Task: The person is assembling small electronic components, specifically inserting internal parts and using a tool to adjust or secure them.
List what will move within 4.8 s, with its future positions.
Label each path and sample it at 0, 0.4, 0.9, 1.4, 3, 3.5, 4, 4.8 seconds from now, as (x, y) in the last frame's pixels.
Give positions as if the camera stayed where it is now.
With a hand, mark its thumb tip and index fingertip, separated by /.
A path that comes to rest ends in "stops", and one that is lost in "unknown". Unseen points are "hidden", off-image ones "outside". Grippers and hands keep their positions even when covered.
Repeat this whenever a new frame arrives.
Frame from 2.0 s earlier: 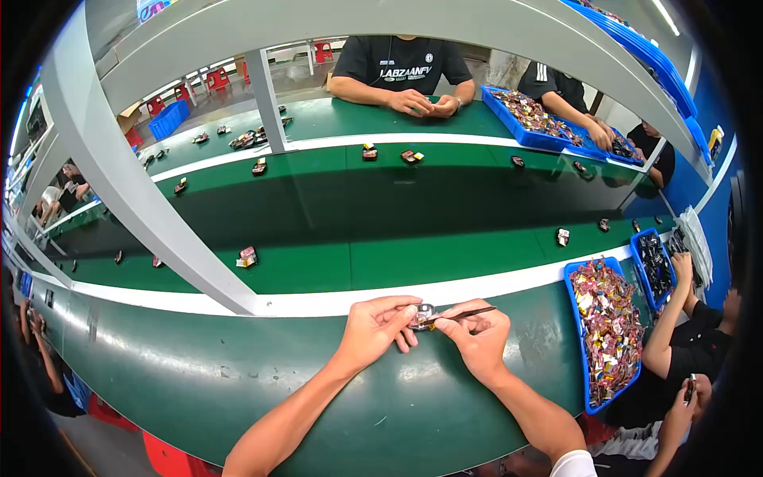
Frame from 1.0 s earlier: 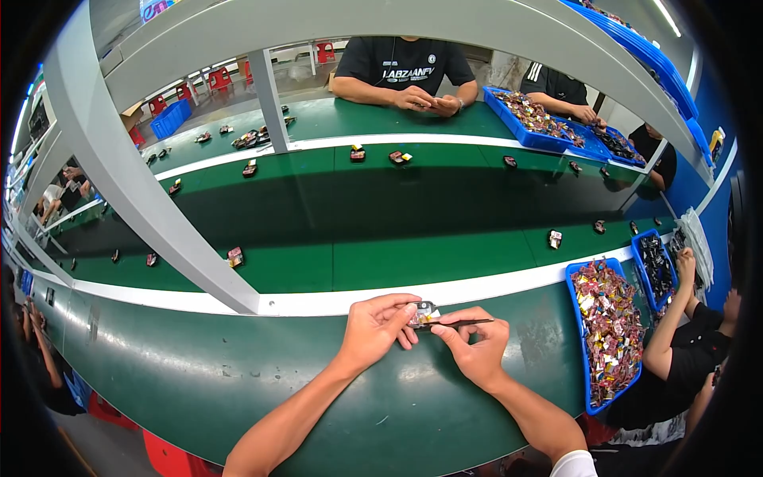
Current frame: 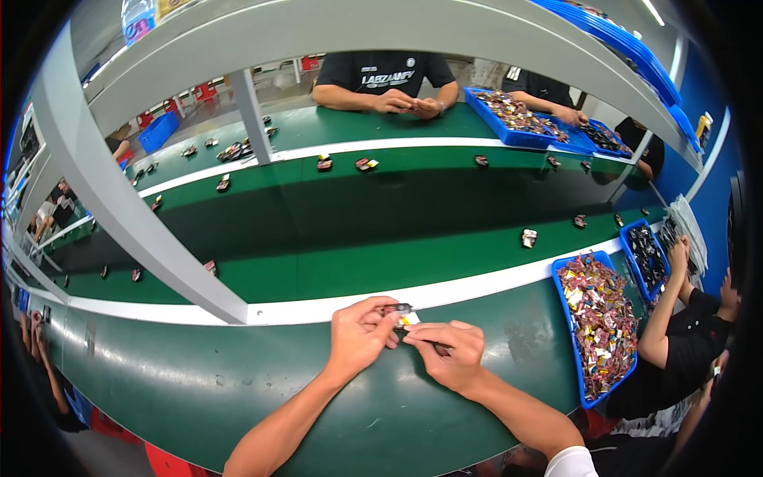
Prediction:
black tweezers: (429, 342) (423, 328) (404, 334) (411, 337) (449, 314) (441, 317) (447, 311) (444, 321)
small black electronic module: (401, 316) (338, 252) (255, 247) stops
small black electronic module: (528, 238) (528, 238) (528, 238) (523, 239) (398, 320) (398, 322) (404, 321) (404, 323)
left hand: (400, 318)/(401, 307) (339, 255)/(336, 248) (307, 194)/(294, 189) (503, 232)/(495, 227) (392, 310)/(393, 306) (395, 315)/(395, 309) (398, 316)/(398, 309) (394, 315)/(403, 309)
right hand: (411, 336)/(415, 336) (409, 327)/(415, 322) (393, 332)/(399, 328) (403, 332)/(408, 326) (427, 321)/(433, 314) (421, 323)/(428, 317) (427, 318)/(430, 317) (424, 326)/(431, 322)

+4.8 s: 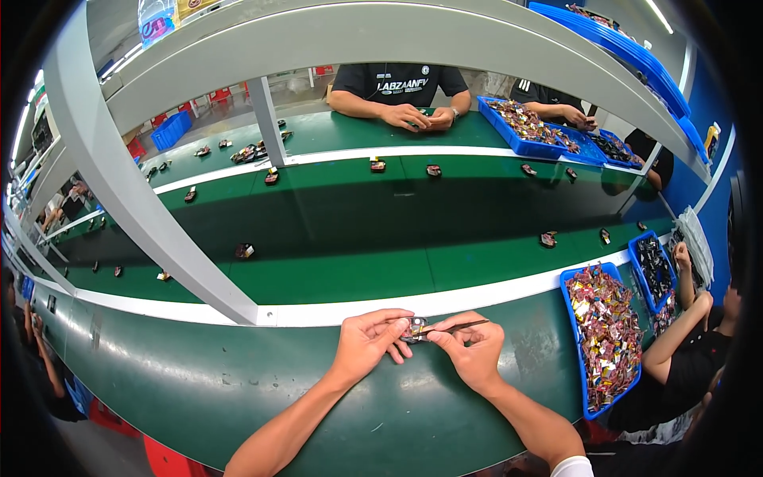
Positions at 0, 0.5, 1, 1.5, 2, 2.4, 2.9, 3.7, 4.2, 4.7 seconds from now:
black tweezers: (453, 329) (451, 330) (452, 327) (452, 331) (451, 338) (446, 348) (440, 351) (433, 354) stops
right hand: (433, 333)/(440, 329) (431, 335)/(437, 332) (431, 333)/(437, 328) (431, 336)/(438, 334) (428, 340)/(435, 337) (426, 344)/(431, 346) (422, 347)/(424, 349) stops

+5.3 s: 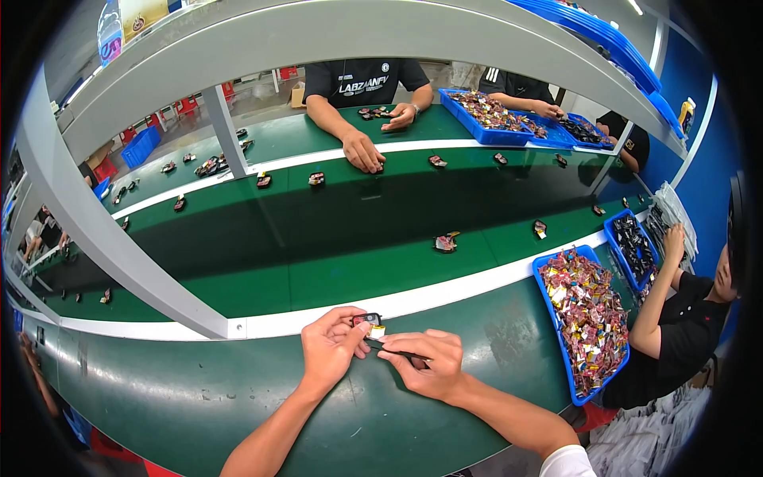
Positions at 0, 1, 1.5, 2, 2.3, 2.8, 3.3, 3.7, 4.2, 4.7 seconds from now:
black tweezers: (398, 352) (397, 344) (396, 344) (396, 344) (393, 343) (414, 316) (422, 316) stops
small black electronic module: (370, 327) (281, 254) (252, 261) stops
small black electronic module: (446, 243) (446, 243) (446, 243) (446, 243) (437, 242) (382, 317) (336, 340) (344, 341) (347, 338) (369, 328)
left hand: (366, 325)/(366, 314) (274, 251)/(272, 251) (259, 242)/(256, 237) (393, 238)/(389, 243) (397, 240)/(387, 249) (348, 295)/(348, 301) (364, 318)/(363, 322) (368, 322)/(367, 324) (369, 322)/(370, 321) (366, 328)/(372, 313)
right hand: (384, 351)/(390, 348) (384, 345)/(390, 341) (383, 345)/(389, 341) (381, 347)/(388, 341) (378, 346)/(385, 340) (401, 325)/(404, 318) stops

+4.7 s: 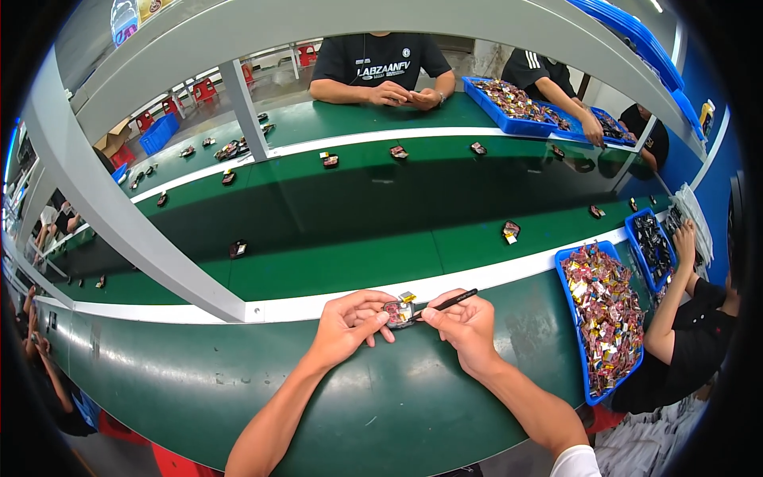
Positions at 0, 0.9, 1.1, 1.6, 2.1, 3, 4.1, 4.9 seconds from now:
black tweezers: (442, 305) (440, 315) (440, 314) (440, 314) (438, 316) (435, 331) (427, 323) (419, 319)
small black electronic module: (398, 312) (399, 316) (399, 316) (399, 316) (401, 321) (398, 320) (361, 270) (280, 245)
small black electronic module: (510, 231) (510, 231) (510, 231) (510, 231) (510, 231) (510, 231) (510, 231) (476, 244)
left hand: (386, 315)/(393, 300) (386, 313)/(395, 302) (386, 313)/(395, 301) (386, 313)/(395, 302) (388, 314)/(395, 308) (386, 311)/(392, 306) (357, 271)/(356, 267) (426, 249)/(427, 238)
right hand: (426, 312)/(430, 304) (420, 321)/(426, 315) (420, 320)/(426, 314) (419, 320)/(424, 314) (416, 322)/(420, 317) (411, 333)/(416, 328) (414, 323)/(420, 319) (409, 322)/(415, 318)

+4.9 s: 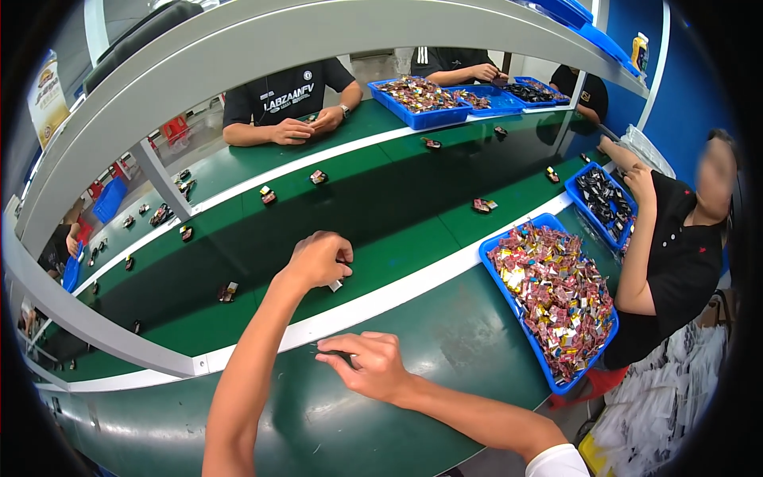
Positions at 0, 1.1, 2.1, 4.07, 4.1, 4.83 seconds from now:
black tweezers: (334, 349) (363, 315) (359, 336) stops
small black electronic module: (339, 277) (276, 352) (280, 354) (285, 353) stops
left hand: (344, 273)/(343, 261) (295, 335)/(297, 334) (310, 337)/(310, 336) (308, 345)/(316, 331) stops
right hand: (326, 353)/(328, 349) (352, 321)/(357, 314) (344, 344)/(349, 335) (341, 348)/(344, 343) stops

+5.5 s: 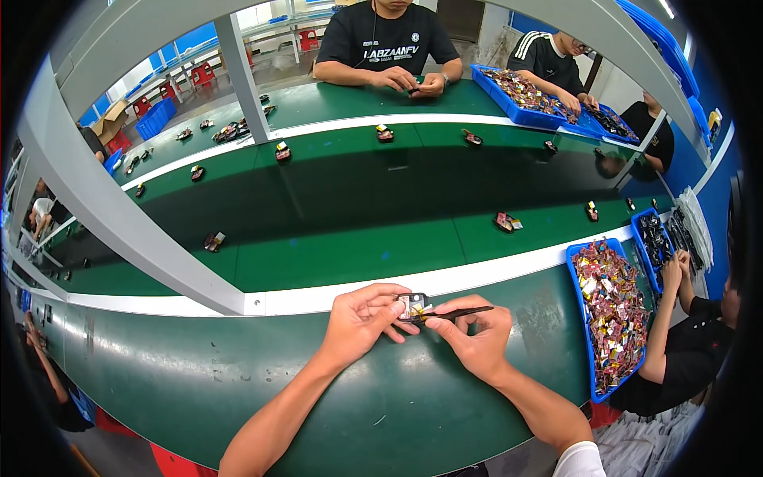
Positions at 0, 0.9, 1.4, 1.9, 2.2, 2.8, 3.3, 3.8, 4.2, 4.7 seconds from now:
black tweezers: (455, 312) (453, 315) (451, 318) (447, 331) (443, 336) (441, 315) (442, 310) (437, 309) (449, 300) (453, 309)
small black electronic module: (414, 308) (411, 311) (411, 310) (412, 312) (413, 312) (352, 243) (290, 227) stops
small black electronic module: (508, 222) (508, 222) (508, 222) (508, 222) (508, 222) (508, 222) (508, 222) (461, 231) (421, 293) (410, 308)
left hand: (401, 303)/(409, 290) (398, 305)/(410, 294) (398, 304)/(409, 294) (409, 311)/(411, 299) (408, 310)/(410, 298) (350, 242)/(349, 237) (415, 220)/(413, 220) (419, 226)/(410, 225) (385, 281)/(384, 277) (401, 299)/(401, 291)
right hand: (434, 318)/(440, 315) (430, 322)/(436, 315) (430, 322)/(435, 319) (428, 328)/(430, 326) (425, 329)/(427, 329) (430, 313)/(435, 312) (429, 310)/(436, 306) (422, 313)/(431, 308) (436, 306)/(441, 300) (436, 315)/(442, 309)

